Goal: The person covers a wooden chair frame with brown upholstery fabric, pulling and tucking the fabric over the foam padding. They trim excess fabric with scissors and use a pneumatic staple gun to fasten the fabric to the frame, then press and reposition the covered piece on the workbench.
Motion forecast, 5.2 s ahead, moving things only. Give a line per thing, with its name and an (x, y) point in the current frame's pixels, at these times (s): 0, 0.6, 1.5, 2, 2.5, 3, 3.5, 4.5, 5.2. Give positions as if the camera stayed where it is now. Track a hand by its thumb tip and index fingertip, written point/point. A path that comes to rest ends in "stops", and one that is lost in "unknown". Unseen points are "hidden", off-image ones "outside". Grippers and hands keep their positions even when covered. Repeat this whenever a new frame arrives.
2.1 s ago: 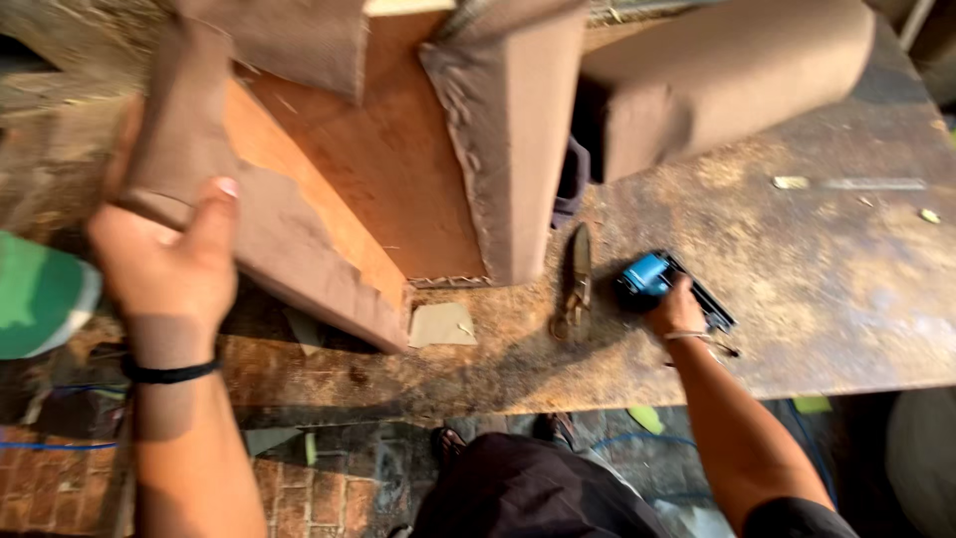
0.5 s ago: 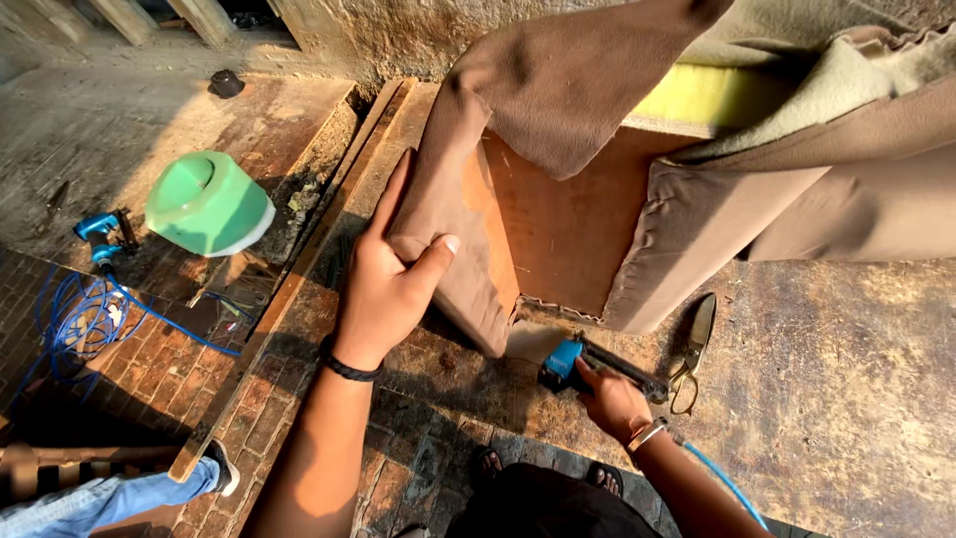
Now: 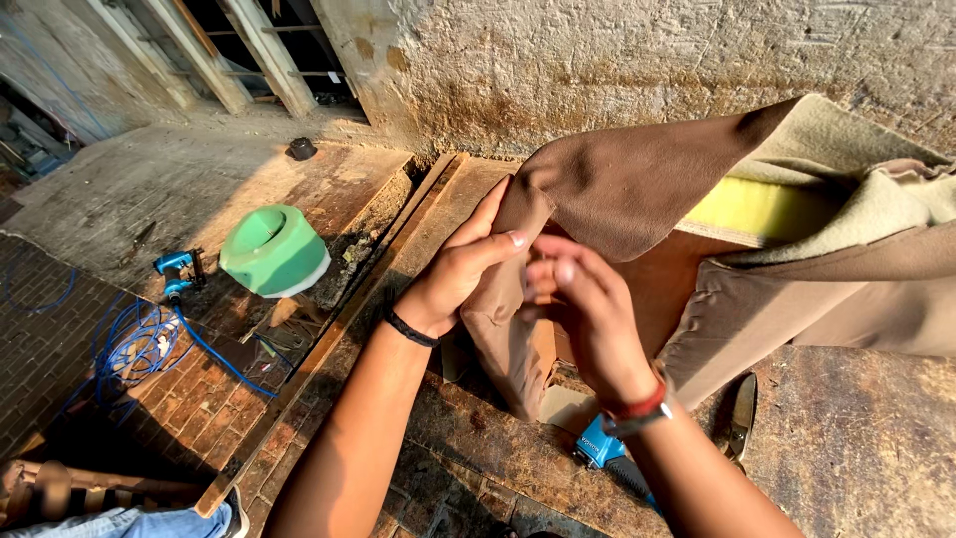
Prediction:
wooden chair frame covered in brown fabric: (672, 269) (653, 268) (682, 282) (656, 262) (674, 263) (683, 270) (677, 260) (660, 262) (779, 304)
blue pneumatic staple gun: (615, 453) (615, 453) (615, 453) (627, 451) (640, 346) (618, 289) (608, 304) (650, 385) (880, 505)
left hand: (514, 237)/(521, 176) (521, 206)/(536, 179) (531, 238)/(513, 184) (532, 208)/(523, 160) (535, 211)/(524, 173) (528, 250)/(521, 170) (497, 265)/(494, 195) (498, 249)/(518, 185) (634, 344)/(710, 304)
right hand: (565, 274)/(547, 266) (557, 246)/(544, 261) (677, 274)/(642, 268) (614, 472)/(619, 434) (617, 368)/(614, 335) (593, 294)/(590, 275) (578, 314)/(577, 294) (605, 388)/(612, 378) (819, 506)/(857, 499)

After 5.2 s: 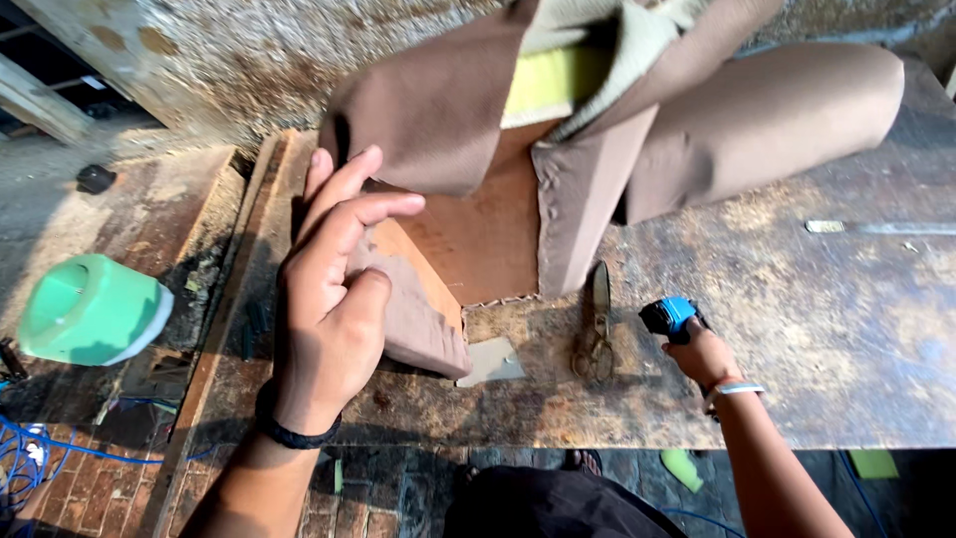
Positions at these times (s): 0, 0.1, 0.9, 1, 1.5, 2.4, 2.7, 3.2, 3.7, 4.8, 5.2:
wooden chair frame covered in brown fabric: (478, 194) (493, 195) (537, 202) (536, 192) (528, 196) (513, 212) (505, 211) (525, 195) (517, 190) (525, 220) (532, 190)
blue pneumatic staple gun: (677, 324) (693, 330) (747, 357) stops
large brass-handled scissors: (597, 324) (597, 324) (620, 305) (625, 308) (622, 349) (600, 205) (589, 200) (686, 134) (726, 61) (708, 183) (645, 264)
rectangular fabric offcut with beige backing: hidden hidden hidden hidden hidden hidden hidden (557, 54) (562, 117) (589, 359) (589, 359)
left hand: (373, 275)/(416, 214) (433, 270)/(458, 234) (629, 171)/(616, 47) (621, 110)/(611, 5) (591, 27)/outside outside (548, 51)/(577, 58) (558, 85)/(577, 102) (568, 145)/(585, 161) (599, 157)/(644, 156) (589, 15)/outside
right hand: (658, 341)/(684, 324) (664, 346)/(697, 316) (598, 346)/(598, 322) (602, 348)/(616, 320) (594, 374)/(599, 392) (571, 269)/(516, 280) (557, 251)/(529, 291) (654, 221)/(620, 277) (720, 164)/(721, 177) (665, 210)/(663, 234) (618, 274)/(610, 288)

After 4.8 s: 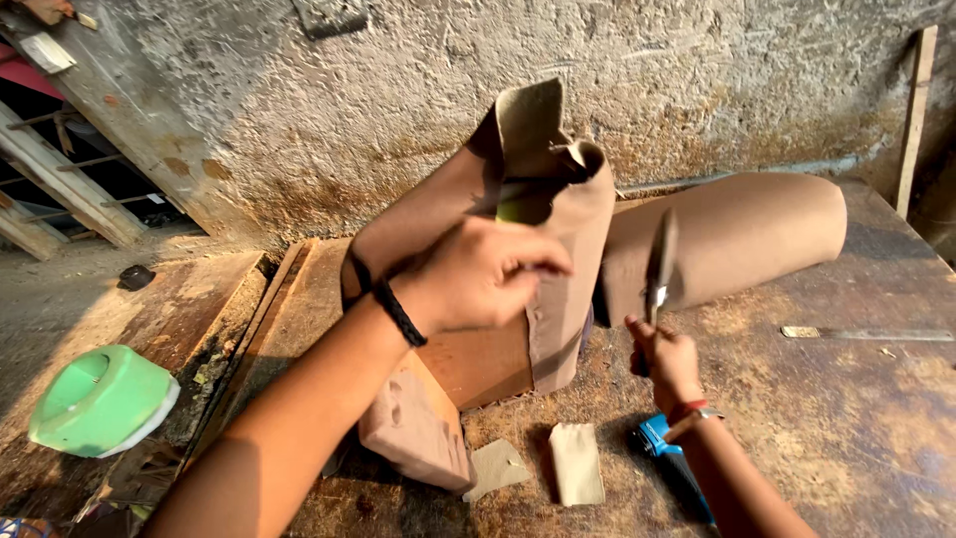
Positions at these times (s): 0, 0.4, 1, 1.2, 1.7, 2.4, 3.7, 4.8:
wooden chair frame covered in brown fabric: (475, 321) (483, 297) (478, 324) (474, 320) (493, 317) (483, 327) (425, 304) (428, 295)
blue pneumatic staple gun: (668, 453) (668, 453) (668, 453) (668, 453) (668, 453) (668, 453) (691, 478) (560, 302)
large brass-handled scissors: (659, 291) (624, 367) (583, 370) stops
left hand: (533, 271)/(567, 271) (525, 170)/(615, 118) (616, 232)/(661, 225) (613, 250)/(644, 266) (598, 273)/(599, 278) (568, 284)/(569, 288) (474, 261)/(458, 229) (485, 248)/(474, 219)
right hand: (631, 315)/(633, 337) (602, 377)/(596, 390) (621, 336)/(660, 295) (576, 339)/(622, 286) (602, 371)/(588, 341) (588, 332)/(564, 332) (640, 465)/(687, 446) (530, 331)/(543, 297)

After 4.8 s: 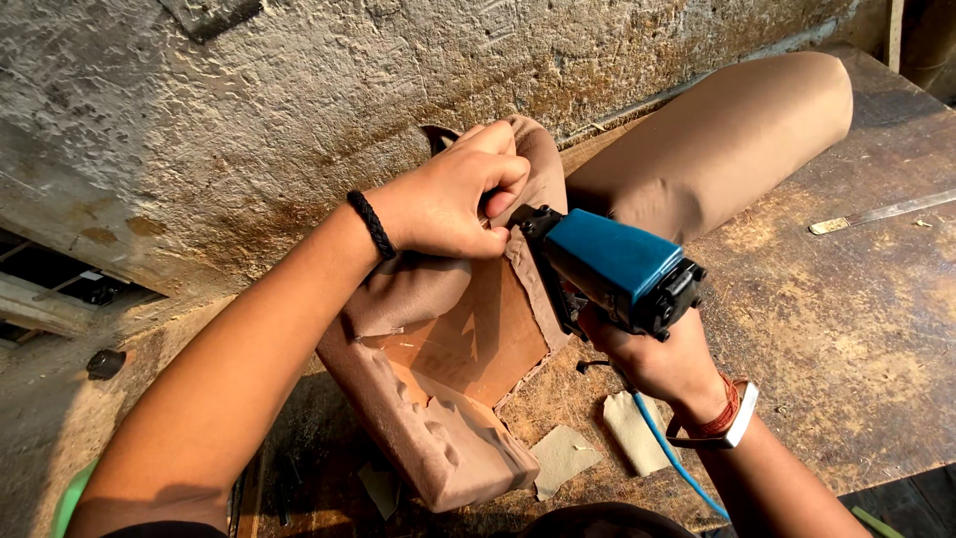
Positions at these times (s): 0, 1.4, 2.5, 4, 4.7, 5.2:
wooden chair frame covered in brown fabric: (448, 314) (475, 330) (471, 290) (439, 276) (432, 263) (428, 246)
blue pneumatic staple gun: (612, 276) (704, 201) (734, 353) stops
left hand: (500, 236)/(479, 204) (561, 174)/(555, 154) (468, 164)/(448, 96) (508, 233)/(504, 238) (417, 134)/(419, 124) (276, 9)/outside
right hand: (584, 321)/(586, 274) (655, 261)/(693, 267) (652, 260)/(656, 222) (498, 226)/(502, 181) (493, 97)/(471, 109) (471, 109)/(459, 109)

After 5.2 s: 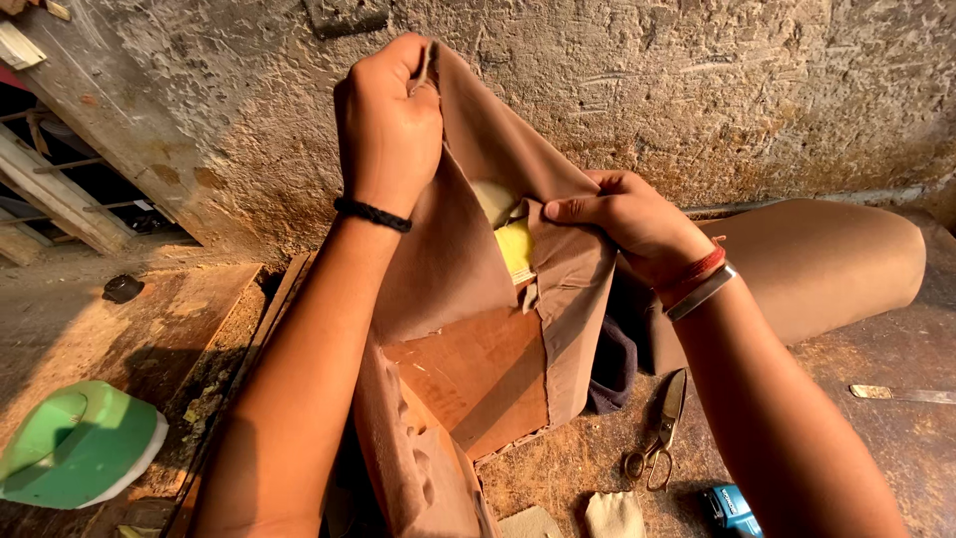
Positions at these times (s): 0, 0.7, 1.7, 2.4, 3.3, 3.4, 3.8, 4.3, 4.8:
wooden chair frame covered in brown fabric: (478, 321) (507, 357) (479, 310) (466, 366) (487, 424) (485, 424) (481, 420) (475, 402) (475, 386)
blue pneumatic staple gun: (732, 511) (732, 511) (732, 511) (732, 511) (658, 464) (658, 447) (629, 453) (697, 479) (712, 496)
left hand: (417, 77)/(436, 62) (558, 377)/(590, 394) (551, 255)/(563, 178) (521, 328)/(568, 212) (553, 362)/(625, 252) (547, 357)/(627, 251) (534, 369)/(628, 253) (528, 361)/(589, 235) (526, 333)/(567, 217)
right hand: (560, 206)/(547, 200) (618, 324)/(584, 357) (536, 299)/(529, 323) (642, 460)/(659, 448) (627, 497)/(643, 479) (616, 470)/(629, 459) (606, 481)/(626, 460) (680, 499)/(698, 469) (688, 502)/(706, 505)

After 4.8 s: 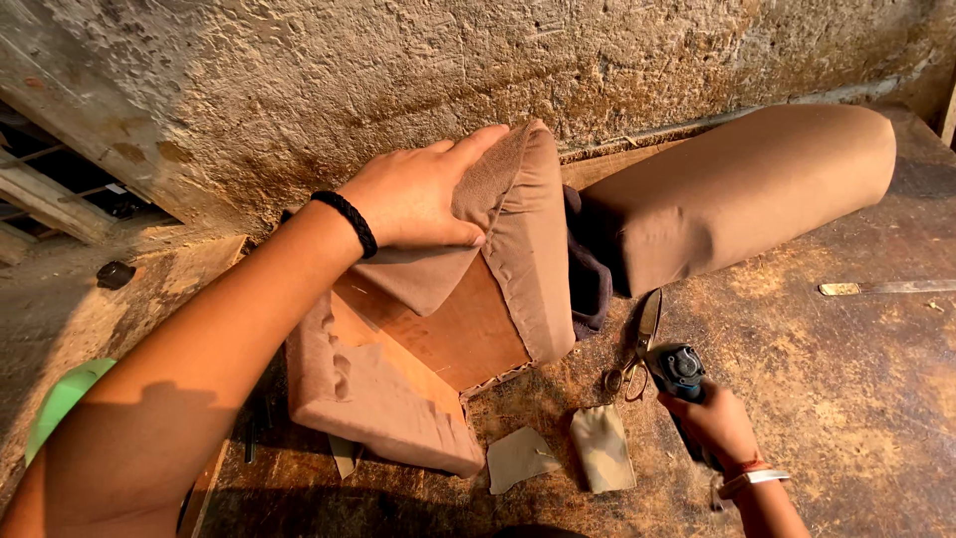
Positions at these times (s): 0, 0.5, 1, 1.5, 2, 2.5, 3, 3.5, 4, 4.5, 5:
wooden chair frame covered in brown fabric: (433, 299) (428, 294) (428, 283) (424, 279) (429, 285) (445, 293) (443, 295) (418, 321) (435, 335) (437, 336) (413, 332)
blue pneumatic staple gun: (684, 389) (600, 251) (589, 243) (602, 208) (645, 309) (694, 425) (636, 465) stops
left hand: (477, 243)/(504, 121) (462, 233)/(499, 110) (460, 233)/(506, 108) (461, 233)/(505, 105) (460, 230)/(497, 103) (510, 207)/(458, 139) (372, 276)/(355, 195) (370, 282)/(377, 233) (371, 286)/(377, 230) (379, 263)/(386, 215) (372, 276)/(396, 249)
right hand: (662, 397)/(681, 399) (617, 261)/(585, 213) (618, 239)/(581, 210) (622, 221)/(593, 164) (635, 332)/(645, 322) (647, 412)/(661, 382) (446, 317)/(502, 219) (479, 221)/(429, 129) (486, 184)/(422, 152) (487, 239)/(449, 188) (508, 317)/(460, 310)

